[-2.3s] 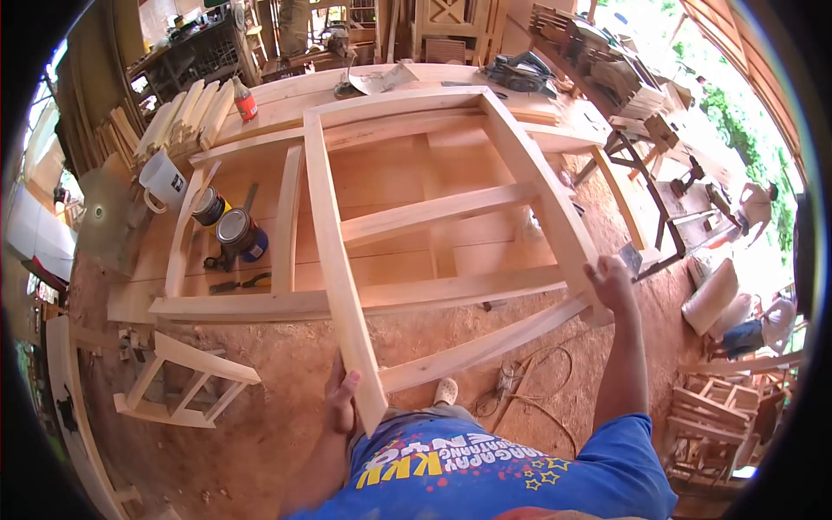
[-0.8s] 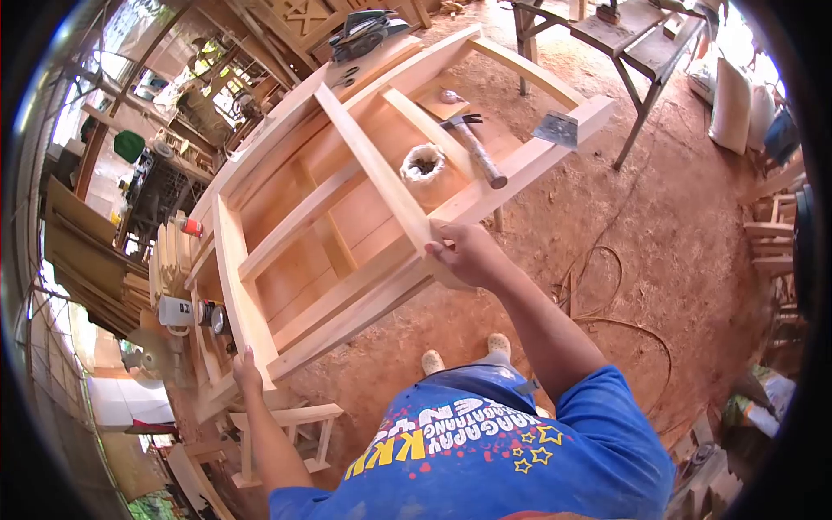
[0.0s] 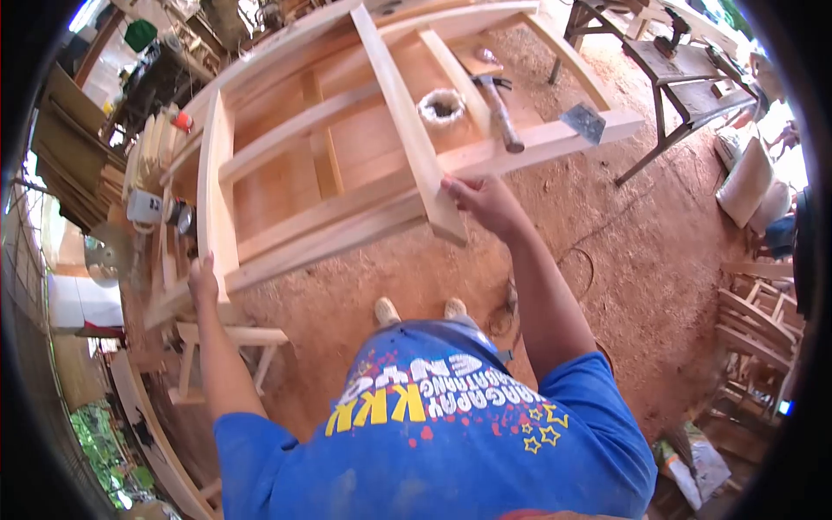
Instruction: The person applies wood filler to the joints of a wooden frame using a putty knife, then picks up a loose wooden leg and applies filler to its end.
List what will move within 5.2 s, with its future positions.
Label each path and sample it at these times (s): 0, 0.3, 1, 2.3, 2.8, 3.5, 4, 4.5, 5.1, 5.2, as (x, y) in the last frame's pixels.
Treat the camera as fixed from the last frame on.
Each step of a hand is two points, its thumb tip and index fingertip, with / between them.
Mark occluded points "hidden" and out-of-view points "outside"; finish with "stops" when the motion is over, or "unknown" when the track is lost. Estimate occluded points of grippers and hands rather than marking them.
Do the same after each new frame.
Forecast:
wooden frame with crossbars: (299, 127) (296, 127) (279, 136) (252, 103) (266, 98) (257, 109) (259, 105) (231, 125) (265, 98) (263, 97)
left hand: (209, 252)/(205, 260) (209, 251)/(206, 258) (209, 265)/(214, 260) (214, 233)/(210, 212) (218, 221)/(216, 203) (222, 228)/(213, 215) (217, 228)/(215, 214) (215, 260)/(218, 254) (230, 280)/(234, 280) (229, 287)/(232, 285)
right hand: (443, 184)/(440, 189) (443, 185)/(439, 181) (419, 174)/(445, 187) (399, 115)/(431, 120) (410, 103)/(445, 103) (395, 115)/(434, 114) (399, 108)/(430, 112) (431, 125)/(426, 103) (412, 131)/(422, 109) (400, 115)/(427, 105)

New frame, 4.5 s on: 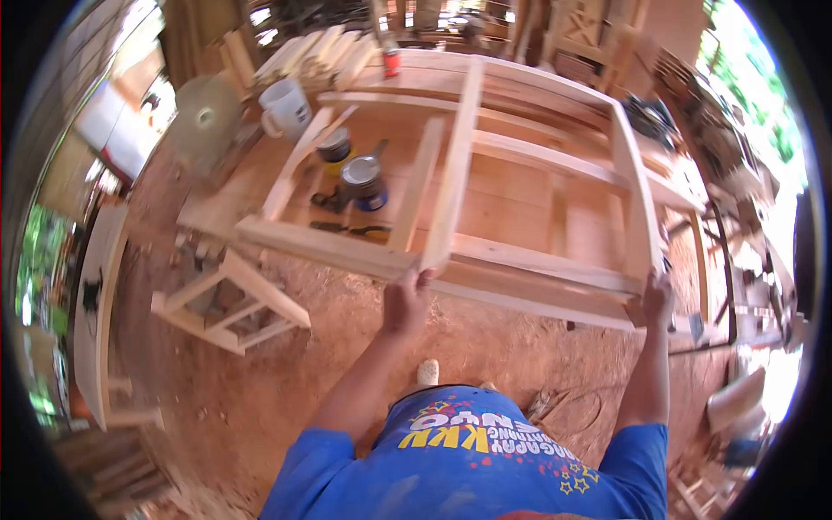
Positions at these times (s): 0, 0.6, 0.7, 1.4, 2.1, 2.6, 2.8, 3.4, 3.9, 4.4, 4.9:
wooden frame with crossbars: (546, 159) (574, 161) (582, 163) (629, 236) stops
left hand: (431, 268)/(425, 258) (405, 289)/(406, 290) (391, 291)/(392, 290) (543, 314)/(564, 270) (519, 462)/(532, 454) (501, 457)/(505, 446) (523, 473)/(527, 462) (603, 508)/(602, 502) (584, 511)/(583, 500) outside outside
right hand: (647, 285)/(655, 268) (645, 286)/(655, 274) (652, 274)/(660, 274) (493, 479)/(491, 476) outside outside outside outside unknown

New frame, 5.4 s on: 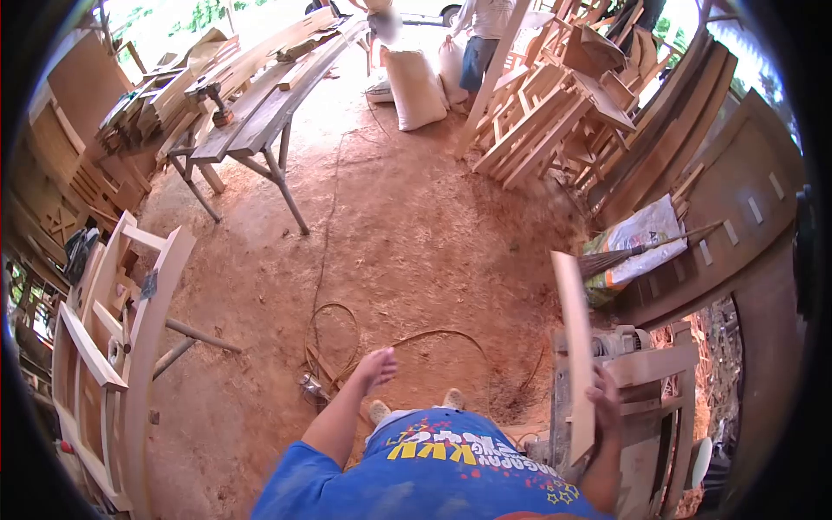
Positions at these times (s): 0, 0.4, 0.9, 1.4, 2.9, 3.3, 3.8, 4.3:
wooden rail with mitered ends: (577, 354) (348, 403) (295, 395) (261, 400) (122, 450) (128, 445) (133, 453) (139, 452)
left hand: (389, 349)/(390, 350) (248, 391)/(271, 374) (233, 480)/(230, 455) (250, 488)/(240, 483) (130, 505)/(131, 513) (135, 509)/(132, 512) (128, 508)/(129, 504) (130, 501)/(127, 504)
right hand: (590, 395)/(592, 366) (384, 415)/(365, 391) (335, 293)/(337, 323) (292, 316)/(279, 308) (120, 403)/(117, 387) (126, 401)/(120, 381) (138, 389)/(134, 376) (143, 381)/(138, 372)

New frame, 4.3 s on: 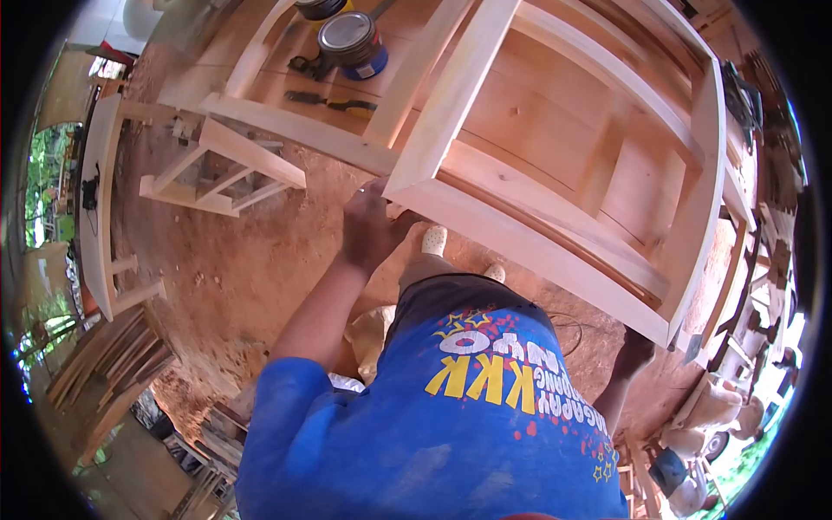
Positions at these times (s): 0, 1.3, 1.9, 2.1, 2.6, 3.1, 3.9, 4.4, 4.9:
wooden rail with mitered ends: (539, 257) (616, 300) (623, 309) (623, 306) (612, 301) (587, 280) (591, 282) (596, 287) (599, 289)
left hand: (423, 208)/(402, 180) (572, 297)/(586, 261) (578, 284)/(585, 260) (578, 282)/(585, 258) (577, 292)/(584, 260) (568, 281)/(585, 259) (483, 246)/(484, 153) (477, 239)/(480, 164) (469, 233)/(479, 173)
right hand: (631, 324)/(643, 319) (627, 327)/(646, 318) (642, 334)/(667, 320) (641, 329)/(674, 313) (639, 326)/(662, 313) (637, 330)/(673, 321) (638, 333)/(681, 326) stops

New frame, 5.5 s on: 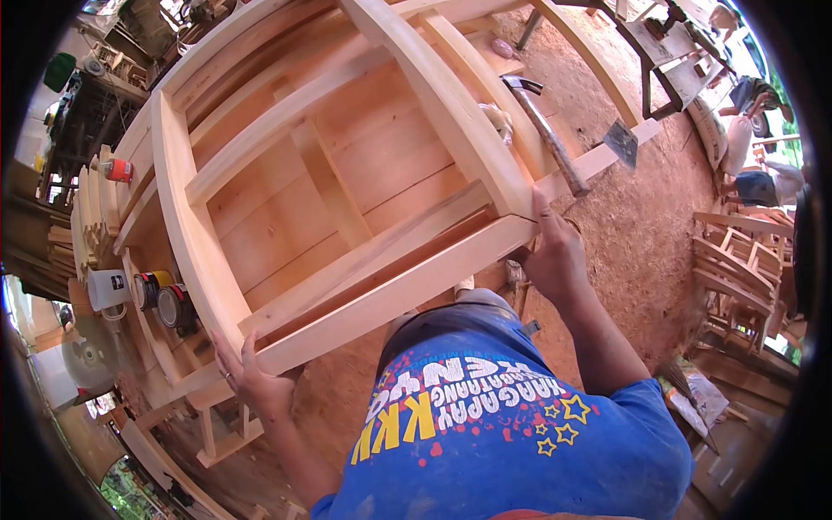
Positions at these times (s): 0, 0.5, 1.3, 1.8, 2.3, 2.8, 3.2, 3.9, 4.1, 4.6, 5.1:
wooden rail with mitered ends: (394, 296) (406, 289) (419, 279) (411, 282) (385, 296) (376, 309) (396, 299) (413, 295) (417, 294) (427, 287) (432, 283)
left hand: (299, 359)/(253, 332) (292, 359)/(256, 333) (312, 360)/(270, 333) (311, 360)/(270, 333) (287, 353)/(280, 332) (288, 354)/(289, 329) (287, 355)/(300, 324) (299, 346)/(306, 322) (297, 348)/(307, 322) (304, 352)/(307, 324) (337, 337)/(335, 307)
right hand: (505, 248)/(536, 186) (507, 248)/(537, 187) (506, 253)/(529, 195) (504, 247)/(520, 195) (518, 232)/(519, 217) (523, 231)/(519, 223) (525, 234)/(521, 218) (516, 240)/(514, 214) stops

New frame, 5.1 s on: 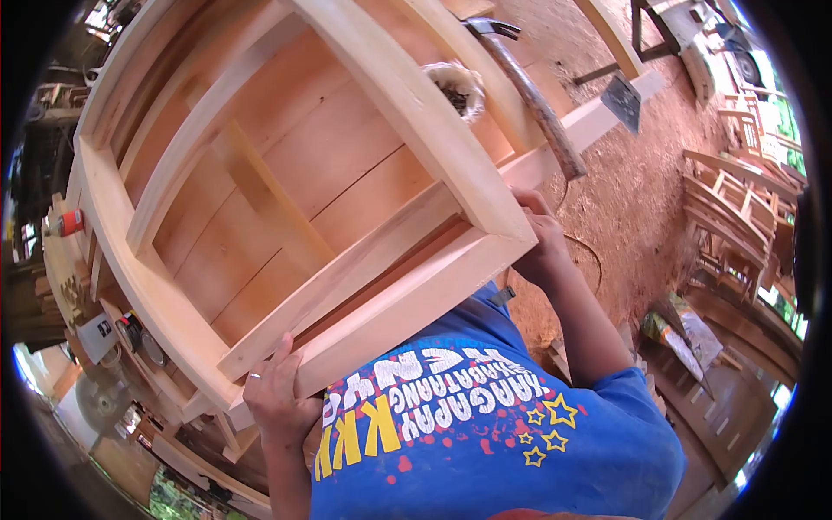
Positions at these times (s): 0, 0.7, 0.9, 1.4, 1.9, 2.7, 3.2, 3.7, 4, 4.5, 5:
wooden rail with mitered ends: (397, 312) (391, 314) (390, 299) (371, 313) (336, 278) (373, 273) (368, 281) (354, 261) (356, 247) (347, 250) (312, 321)
left hand: (308, 379)/(296, 356) (297, 376)/(297, 354) (314, 367)/(298, 346) (318, 371)/(293, 342) (314, 366)/(306, 347) (327, 364)/(320, 352) (314, 359)/(307, 347) (308, 363)/(308, 353) (312, 357)/(311, 346) (311, 359)/(310, 348) (286, 432)/(264, 426)
right hand: (495, 235)/(485, 207) (500, 231)/(488, 209) (502, 216)/(493, 193) (500, 218)/(498, 201) (504, 196)/(501, 181) (524, 190)/(522, 166) (513, 196)/(511, 178) (517, 189)/(514, 164) (524, 183)/(520, 163) (513, 207)/(543, 161) (342, 341)/(315, 326)

